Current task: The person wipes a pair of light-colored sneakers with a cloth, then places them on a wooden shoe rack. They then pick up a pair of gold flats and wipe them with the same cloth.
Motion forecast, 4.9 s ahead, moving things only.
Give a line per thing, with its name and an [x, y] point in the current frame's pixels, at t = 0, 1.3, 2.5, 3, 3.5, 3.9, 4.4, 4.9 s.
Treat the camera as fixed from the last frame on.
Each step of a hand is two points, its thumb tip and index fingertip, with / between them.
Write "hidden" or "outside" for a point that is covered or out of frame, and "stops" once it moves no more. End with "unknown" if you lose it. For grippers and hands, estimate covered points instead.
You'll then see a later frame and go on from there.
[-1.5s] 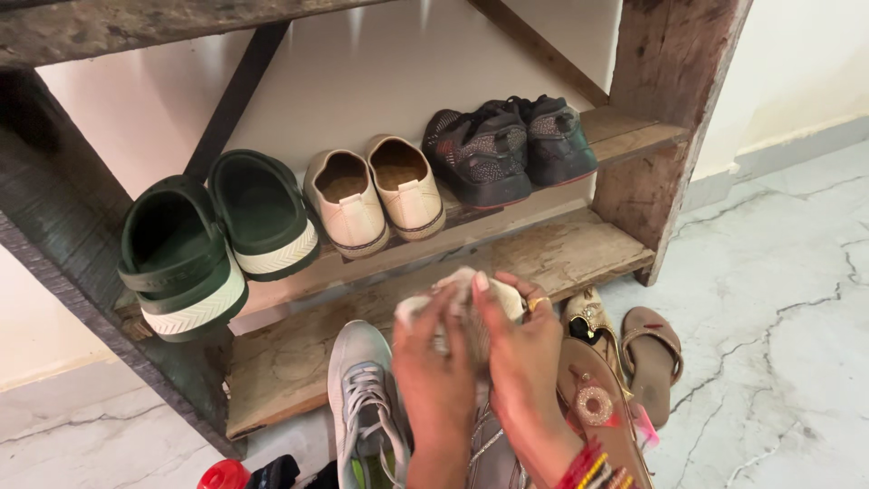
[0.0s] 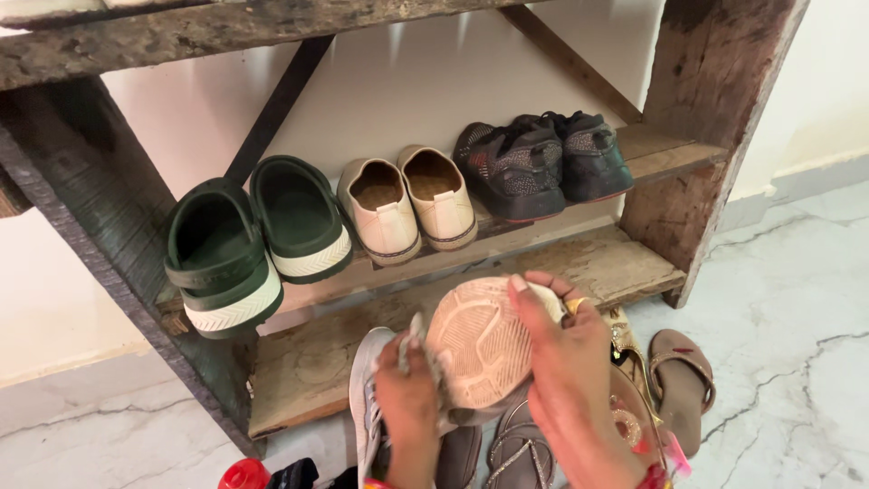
light grey sneaker: [486, 342] [475, 334] [499, 364] [494, 358] [514, 333] [487, 353] [479, 342] [474, 356]
beige cloth: [424, 367] [369, 362] [466, 318] [452, 328] [481, 351] [443, 304] [415, 335] [440, 320]
left hand: [415, 340]/[410, 332] [420, 358]/[415, 355] [480, 326]/[474, 304] [457, 333]/[452, 320] [517, 379]/[513, 346] [443, 336]/[434, 303] [416, 338]/[429, 327] [446, 325]/[438, 315]
right hand: [519, 291]/[528, 278] [558, 318]/[523, 319] [505, 347]/[517, 319] [483, 366]/[520, 339] [526, 309]/[528, 296] [517, 331]/[496, 332] [523, 324]/[480, 317] [529, 300]/[475, 315]

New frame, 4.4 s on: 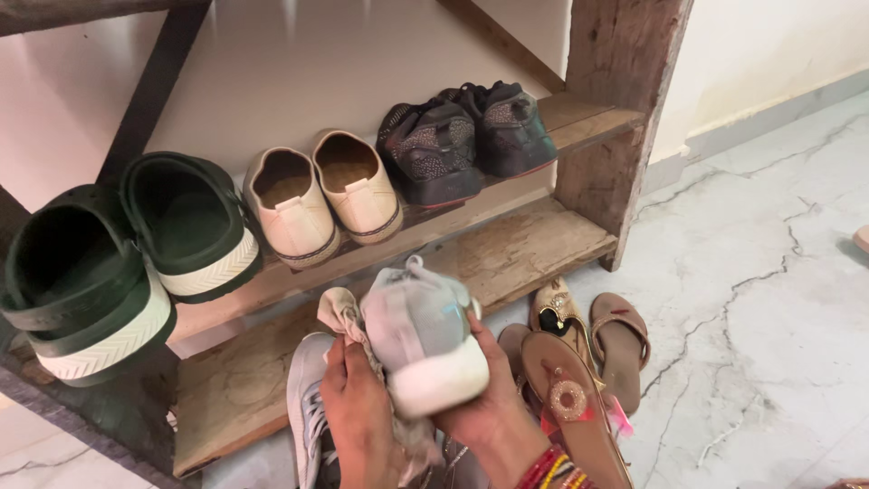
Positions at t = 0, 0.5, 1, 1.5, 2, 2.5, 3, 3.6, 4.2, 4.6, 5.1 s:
light grey sneaker: [424, 340] [417, 356] [409, 370] [413, 365] [409, 386] [457, 346] [405, 391] [493, 318] [438, 398] [479, 346] [446, 393]
beige cloth: [353, 340] [378, 320] [353, 333] [362, 321] [309, 315] [411, 344] [277, 340] [475, 331] [331, 319] [461, 324] [339, 358]
left hand: [354, 343]/[369, 328] [383, 326]/[376, 315] [364, 331]/[347, 311] [375, 328]/[365, 307] [325, 319]/[311, 302] [423, 348]/[418, 328] [293, 331]/[268, 303] [476, 346]/[473, 317] [338, 319]/[333, 303] [462, 342]/[466, 315] [332, 326]/[345, 324]
right hand: [468, 315]/[423, 311] [469, 289]/[416, 311] [449, 375]/[432, 339] [450, 356]/[438, 326] [450, 383]/[432, 361] [493, 341]/[485, 316] [459, 395]/[423, 372] [530, 335]/[520, 316] [491, 397]/[458, 377] [523, 334]/[513, 307] [496, 389]/[488, 375]

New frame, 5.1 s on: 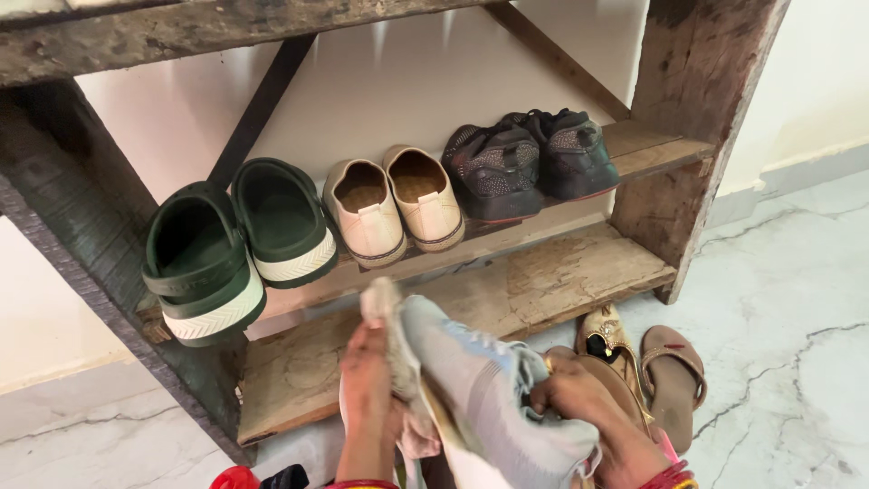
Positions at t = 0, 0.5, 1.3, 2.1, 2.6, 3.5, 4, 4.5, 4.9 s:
light grey sneaker: [489, 401] [532, 352] [510, 368] [511, 386] [512, 378] [509, 379] [509, 376] [473, 369] [513, 380]
beige cloth: [394, 356] [485, 328] [479, 425] [481, 417] [523, 442] [503, 339] [506, 338] [510, 373] [530, 294]
left hand: [390, 325]/[400, 325] [493, 342]/[467, 302] [502, 471]/[498, 453] [487, 390]/[475, 384] [528, 458]/[522, 446] [526, 432]/[474, 401] [508, 442]/[474, 403] [475, 401]/[463, 377] [482, 427]/[480, 383]
right hand: [538, 403]/[530, 388] [551, 352]/[560, 322] [511, 385]/[506, 363] [536, 371]/[532, 355] [524, 379]/[532, 358] [493, 362]/[503, 321] [509, 354]/[513, 327] [518, 392]/[522, 361] [530, 316]/[534, 302]

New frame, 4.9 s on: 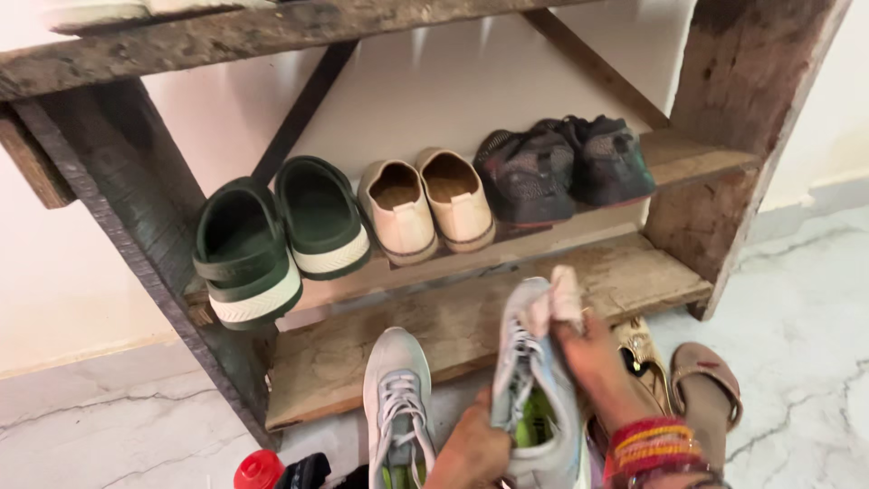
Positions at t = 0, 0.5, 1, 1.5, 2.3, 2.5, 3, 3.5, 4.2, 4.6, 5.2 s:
light grey sneaker: [536, 387] [459, 348] [553, 375] [482, 378] [488, 340] [480, 347] [469, 309] [482, 323] [452, 319] [450, 323] [424, 312]
beige cloth: [557, 302] [489, 370] [573, 308] [497, 331] [516, 319] [513, 307] [503, 312] [517, 276] [475, 280] [528, 294] [455, 323]
left hand: [503, 431]/[502, 388] [483, 384]/[469, 348] [499, 406]/[499, 367] [445, 359]/[454, 362] [496, 360]/[490, 334] [494, 359]/[491, 336] [457, 320]/[459, 311] [475, 326]/[488, 328] [434, 319]/[450, 326] [416, 319]/[435, 325] [408, 319]/[426, 329]
right hand: [556, 323]/[560, 309] [490, 390]/[507, 342] [578, 285]/[576, 280] [502, 356]/[513, 332] [495, 342]/[514, 289] [503, 319]/[533, 287] [501, 361]/[516, 314] [519, 273]/[540, 256] [475, 291]/[489, 253] [507, 295]/[519, 267] [454, 326]/[473, 288]

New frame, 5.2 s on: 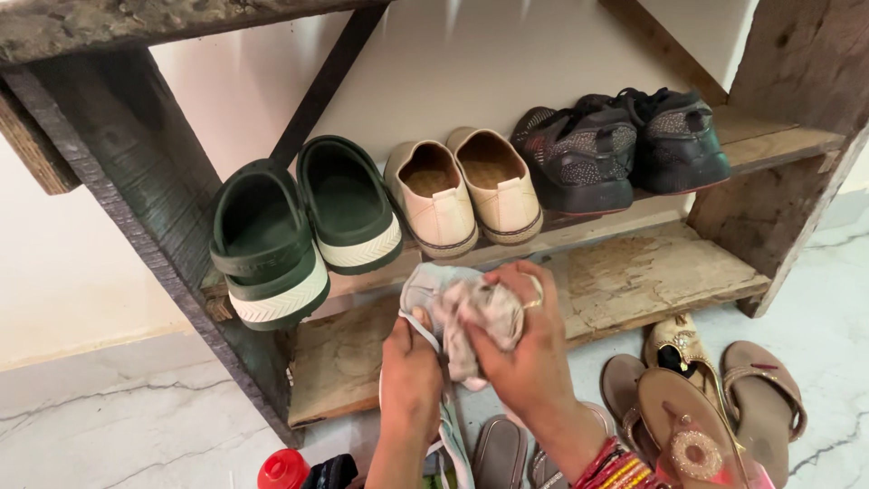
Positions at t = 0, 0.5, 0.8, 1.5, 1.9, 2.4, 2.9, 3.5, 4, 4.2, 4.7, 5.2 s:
light grey sneaker: [441, 310] [431, 315] [430, 308] [409, 297] [435, 303] [418, 349] [405, 335] [447, 351] [477, 338] [459, 369] [430, 345] [492, 372]
beige cloth: [478, 323] [474, 325] [468, 311] [452, 301] [493, 276] [481, 318] [484, 345] [538, 320] [437, 311] [528, 302] [532, 332] [586, 329]
left hand: [424, 317]/[443, 328] [410, 327]/[428, 322] [412, 320]/[430, 317] [392, 320]/[406, 308] [409, 310]/[427, 318] [388, 339]/[393, 328] [325, 348]/[346, 312] [362, 378]/[373, 333] [380, 370]/[390, 331] [392, 383]/[407, 343] [363, 344]/[377, 319] [422, 375]/[442, 329]
right hand: [476, 327]/[499, 285] [500, 311]/[512, 268] [460, 293]/[479, 257] [435, 317]/[467, 254] [511, 250]/[503, 235] [488, 288]/[498, 260] [480, 316]/[466, 298] [540, 255]/[541, 254] [436, 311]/[446, 276] [544, 273]/[547, 261] [527, 303]/[513, 285] [586, 261]/[584, 257]

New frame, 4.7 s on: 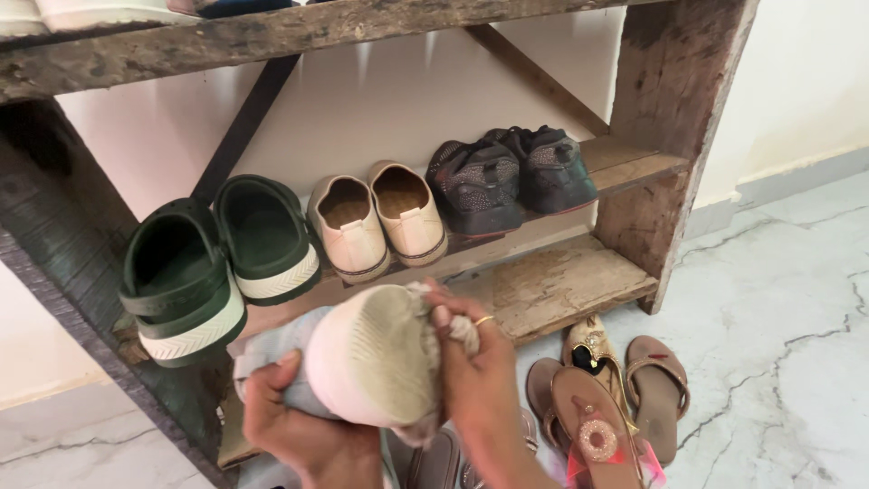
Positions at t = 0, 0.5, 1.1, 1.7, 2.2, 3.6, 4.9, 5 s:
light grey sneaker: [350, 360] [408, 379] [367, 327] [452, 361] [400, 357] [374, 370] [392, 379] [393, 375]
beige cloth: [441, 340] [503, 334] [411, 347] [525, 285] [469, 310] [471, 327] [458, 323] [458, 324]
left hand: [284, 364]/[299, 340] [341, 387]/[363, 344] [283, 354]/[311, 303] [396, 387]/[391, 326] [362, 347]/[360, 333] [313, 310]/[318, 299] [339, 341]/[322, 343] [337, 335]/[319, 342]
right hand: [435, 314]/[424, 299] [498, 272]/[498, 270] [380, 340]/[396, 326] [501, 283]/[514, 262] [450, 304]/[459, 283] [466, 311]/[469, 286] [465, 323]/[459, 298] [458, 328]/[452, 296]

